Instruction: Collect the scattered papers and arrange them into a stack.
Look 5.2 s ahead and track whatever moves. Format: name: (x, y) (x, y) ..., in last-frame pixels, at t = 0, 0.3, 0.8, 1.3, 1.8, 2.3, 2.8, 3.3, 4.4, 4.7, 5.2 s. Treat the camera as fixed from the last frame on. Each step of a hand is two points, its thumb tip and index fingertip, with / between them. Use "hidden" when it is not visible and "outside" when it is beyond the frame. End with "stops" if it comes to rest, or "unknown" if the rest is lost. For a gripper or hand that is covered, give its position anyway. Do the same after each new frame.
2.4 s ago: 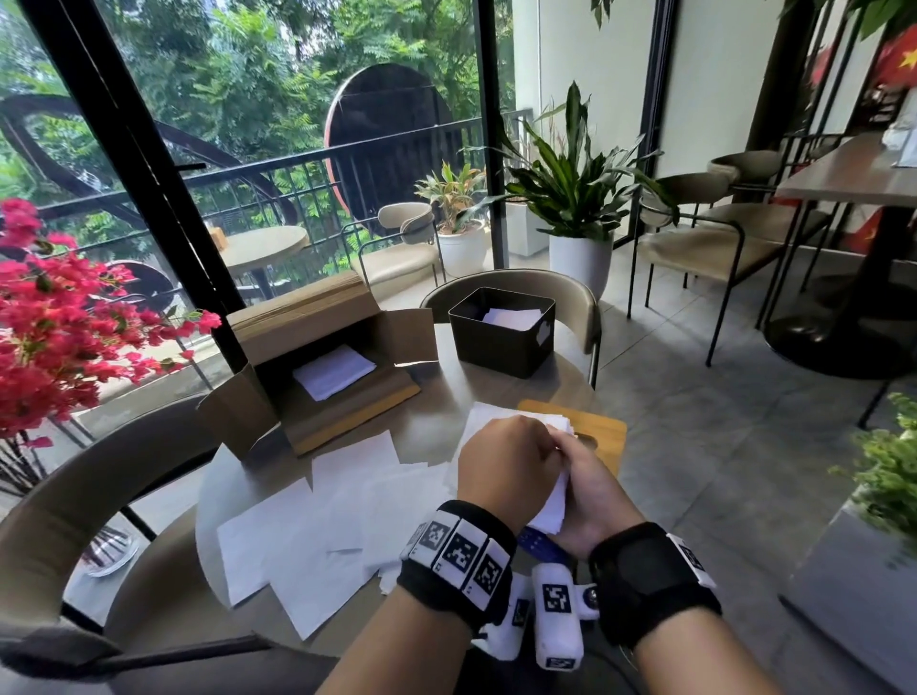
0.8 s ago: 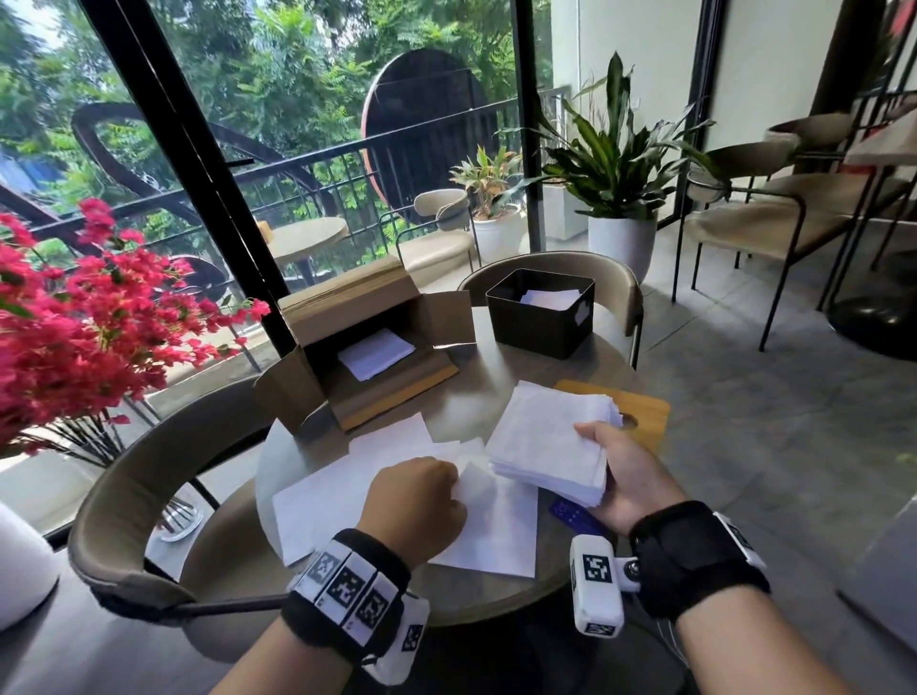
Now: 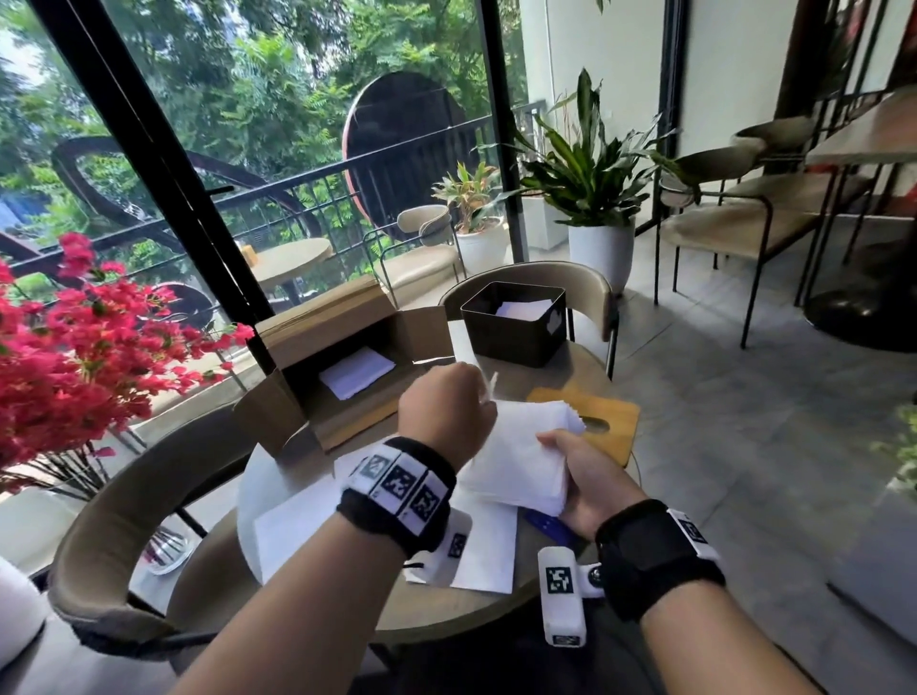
thick stack of white papers: (519, 454) (546, 461) (558, 459) (521, 447) (527, 444) (529, 442) (526, 446) (530, 455) (538, 436) (540, 436) (547, 432)
white paper sheet: (487, 545) (487, 545) (487, 545) (487, 545) (468, 538) (458, 528) (411, 458) (510, 436) hidden hidden hidden
white paper sheet: hidden hidden hidden hidden hidden hidden (461, 527) (461, 527) (461, 527) (462, 521) (453, 496)
left hand: (483, 397)/(477, 400) (546, 417)/(540, 396) (565, 437)/(566, 376) (456, 446)/(448, 433) (467, 520)/(465, 486) (455, 506)/(458, 508) (408, 447)/(414, 442) (505, 413)/(500, 405) (470, 500)/(462, 466) (475, 508)/(462, 478) (464, 481)/(432, 476)
right hand: (535, 436)/(523, 438) (537, 436)/(514, 437) (574, 400)/(524, 414) (535, 439)/(525, 442) (542, 434)/(530, 438) (546, 433)/(534, 435) (538, 434)/(528, 436) (563, 406)/(517, 413) (549, 432)/(542, 422) (552, 431)/(545, 423) (560, 427)/(547, 419)

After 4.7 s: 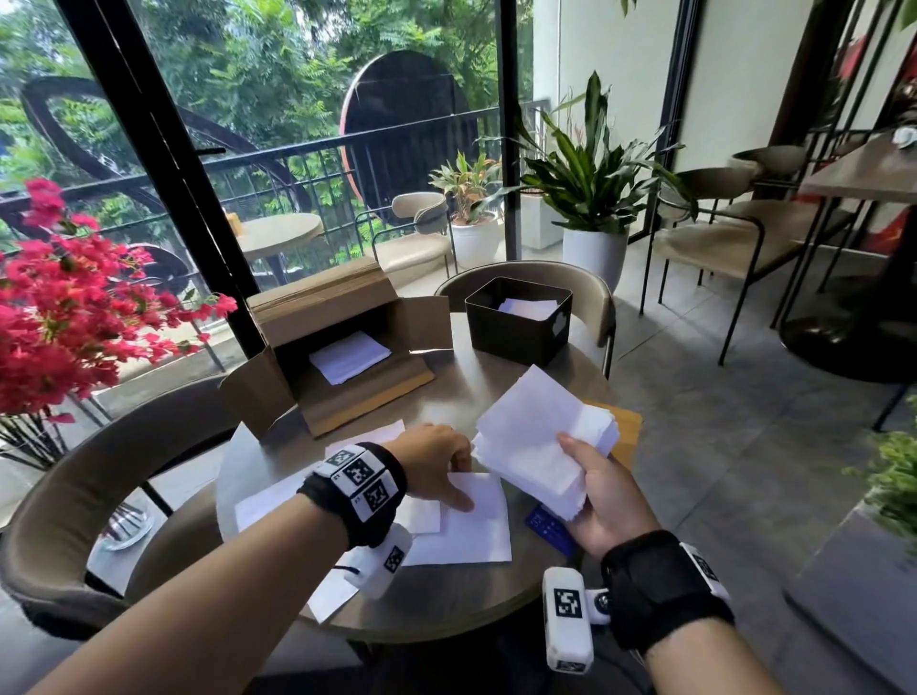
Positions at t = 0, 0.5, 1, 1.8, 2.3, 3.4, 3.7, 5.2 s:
thick stack of white papers: (545, 438) (553, 436) (554, 439) (552, 439) (549, 441) (540, 448) (539, 447) (543, 465)
white paper sheet: (470, 523) (470, 498) (497, 375) (553, 432) hidden hidden hidden hidden
white paper sheet: (415, 514) (415, 514) (415, 514) (415, 514) (415, 514) (388, 511) (383, 505) (543, 437)
left hand: (472, 507)/(460, 476) (466, 480)/(432, 473) (487, 366)/(501, 359) (553, 404)/(539, 411) (551, 400)/(515, 350) (430, 498)/(425, 465) (433, 488)/(430, 469) (580, 431)/(558, 421)
right hand: (558, 435)/(549, 425) (567, 431)/(553, 422) (569, 432)/(548, 422) (572, 424)/(544, 424) (566, 429)/(540, 422) (551, 438)/(538, 430) (551, 438)/(538, 430) (540, 438)/(521, 431)

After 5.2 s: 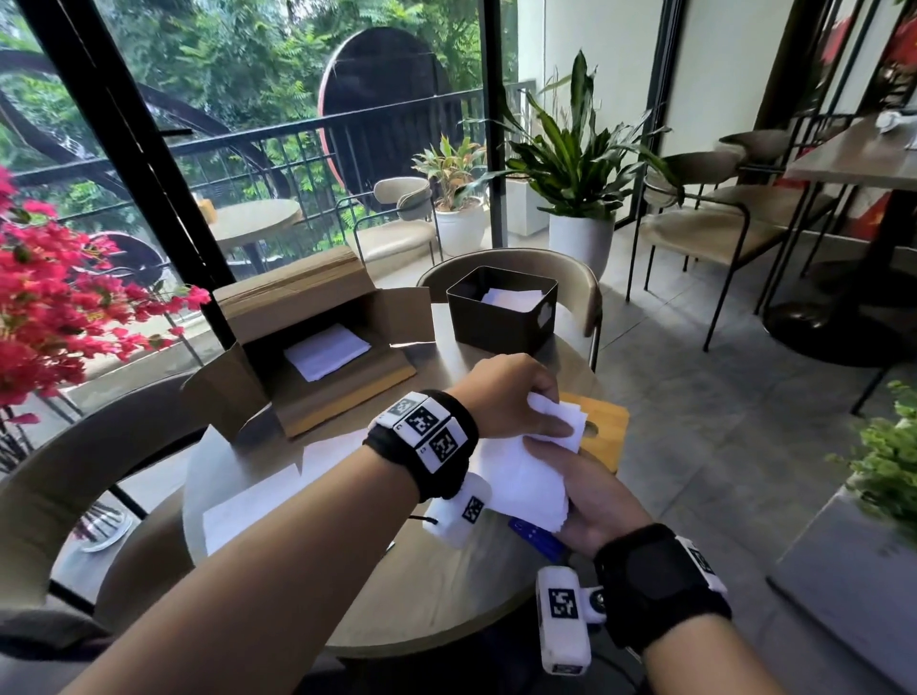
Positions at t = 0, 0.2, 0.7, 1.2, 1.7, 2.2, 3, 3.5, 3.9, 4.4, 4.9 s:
thick stack of white papers: (527, 466) (514, 456) (516, 451) (517, 452) (522, 451) (517, 466) (510, 452) stops
white paper sheet: (331, 456) (341, 459) (362, 467) (359, 466) (380, 439) (497, 453) hidden hidden hidden hidden hidden
white paper sheet: (315, 572) (315, 572) (315, 572) (315, 572) (315, 572) (315, 572) (315, 572) (312, 564) (338, 550) (367, 413) (491, 446)
left hand: (566, 430)/(543, 419) (527, 397)/(515, 385) (379, 462)/(362, 431) (367, 452)/(370, 416) (435, 401)/(428, 403) (527, 418)/(508, 405) (368, 498)/(382, 464) (350, 536)/(348, 503) (373, 500)/(366, 493) (358, 372)/(373, 365) (444, 411)/(441, 387)
right hand: (524, 438)/(504, 430) (526, 439)/(507, 428) (524, 440)/(511, 430) (524, 442)/(511, 434) (518, 444)/(506, 432) (546, 400)/(498, 406) (521, 441)/(509, 433) (523, 444)/(510, 437) (523, 445)/(514, 437) (522, 443)/(515, 437) (548, 417)/(509, 424)

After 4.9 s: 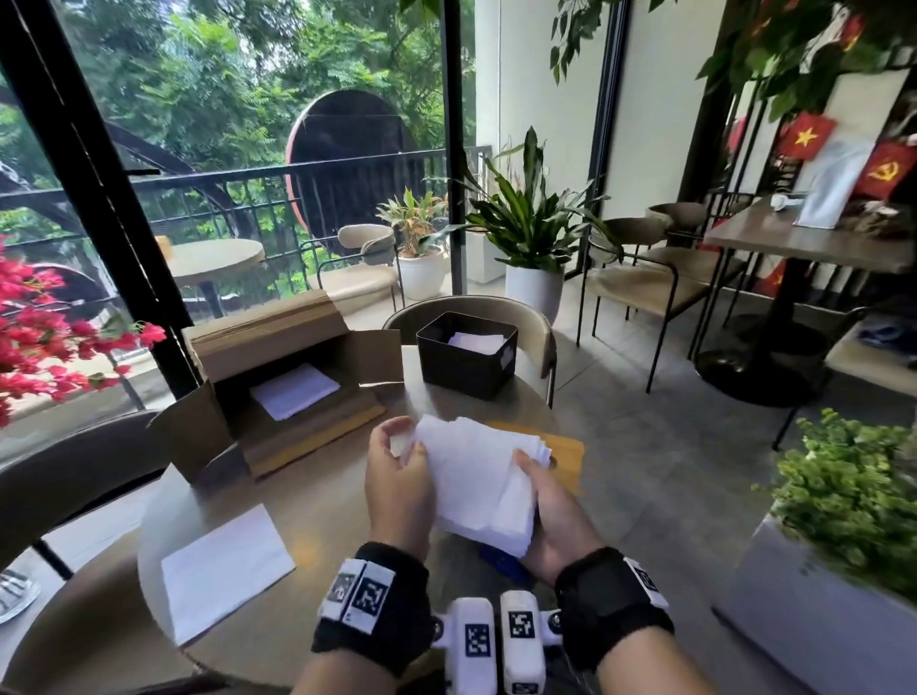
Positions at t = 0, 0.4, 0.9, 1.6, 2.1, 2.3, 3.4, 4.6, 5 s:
thick stack of white papers: (484, 484) (491, 480) (497, 482) (484, 485) (483, 487) (482, 488) (489, 490) (410, 467) (404, 488)
white paper sheet: (225, 570) (225, 570) (225, 570) (223, 573) (225, 578) (248, 550) (481, 475) hidden hidden
left hand: (419, 444)/(416, 422) (433, 436)/(449, 421) (456, 464)/(456, 420) (258, 537)/(236, 515) (261, 540)/(230, 540) (291, 504)/(274, 520) (467, 437)/(466, 456) (408, 449)/(395, 426) (405, 464)/(380, 438)
right hand: (514, 450)/(478, 457) (501, 457)/(478, 467) (497, 468)/(479, 465) (495, 472)/(482, 467) (495, 472)/(483, 469) (494, 475)/(482, 470) (533, 442)/(484, 458) (423, 471)/(413, 443) (413, 497)/(406, 464)

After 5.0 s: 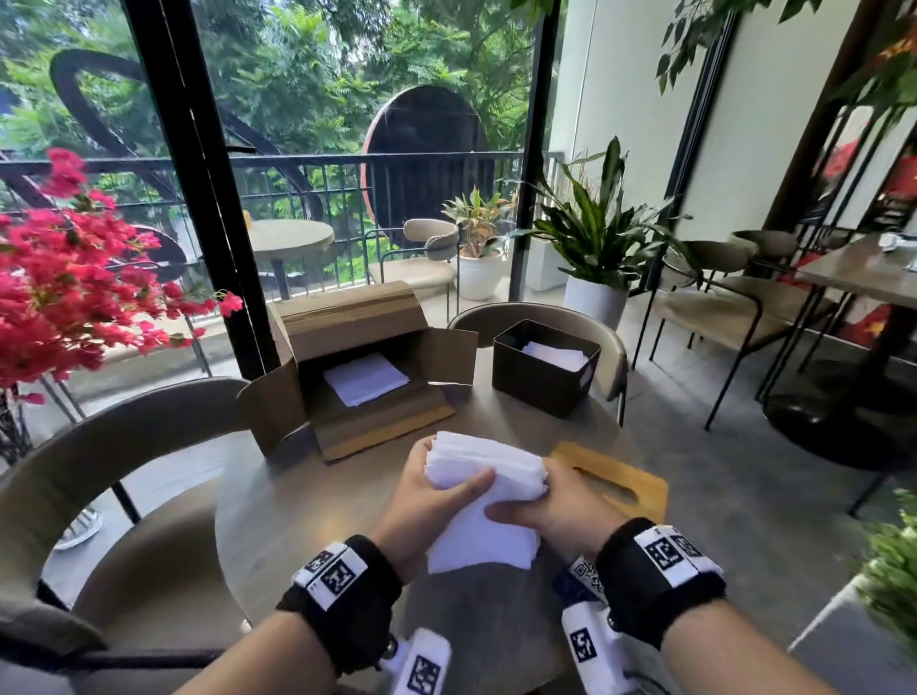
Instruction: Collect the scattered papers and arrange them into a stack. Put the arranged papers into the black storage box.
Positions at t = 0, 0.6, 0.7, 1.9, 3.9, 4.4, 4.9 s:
thick stack of white papers: (483, 502) (498, 502) (490, 494) (486, 486) (545, 339) stops
left hand: (492, 478)/(461, 444) (487, 486)/(492, 462) (475, 480)/(483, 462) (480, 462)/(466, 424) unknown
right hand: (491, 512)/(485, 476) (489, 481)/(502, 463) (494, 489)/(498, 460) (484, 469)/(491, 438) (564, 342)/(556, 343) unknown

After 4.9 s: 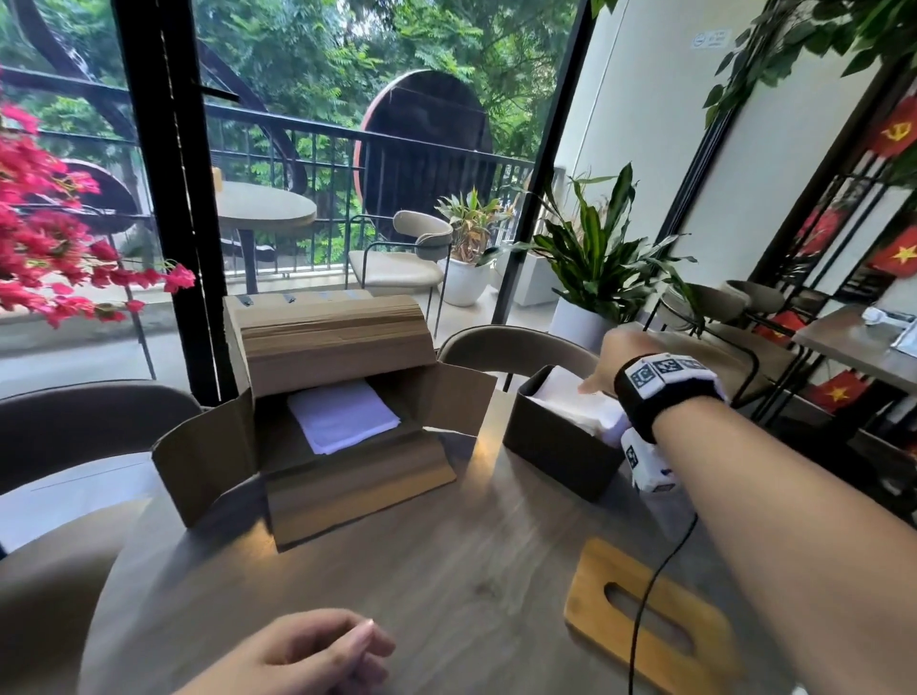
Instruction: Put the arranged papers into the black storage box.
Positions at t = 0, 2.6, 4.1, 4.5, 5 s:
thin stack of white papers: (342, 416) (364, 424) (482, 672) (475, 609) (504, 655)
left hand: (381, 618)/(401, 638) (326, 433)/(334, 435) (477, 648)/(491, 642) (449, 591)/(469, 570) (495, 616)/(479, 564)
right hand: (577, 386)/(606, 375) (387, 422)/(391, 419) (490, 660)/(486, 641) (495, 646)/(493, 641) (516, 619)/(539, 630)

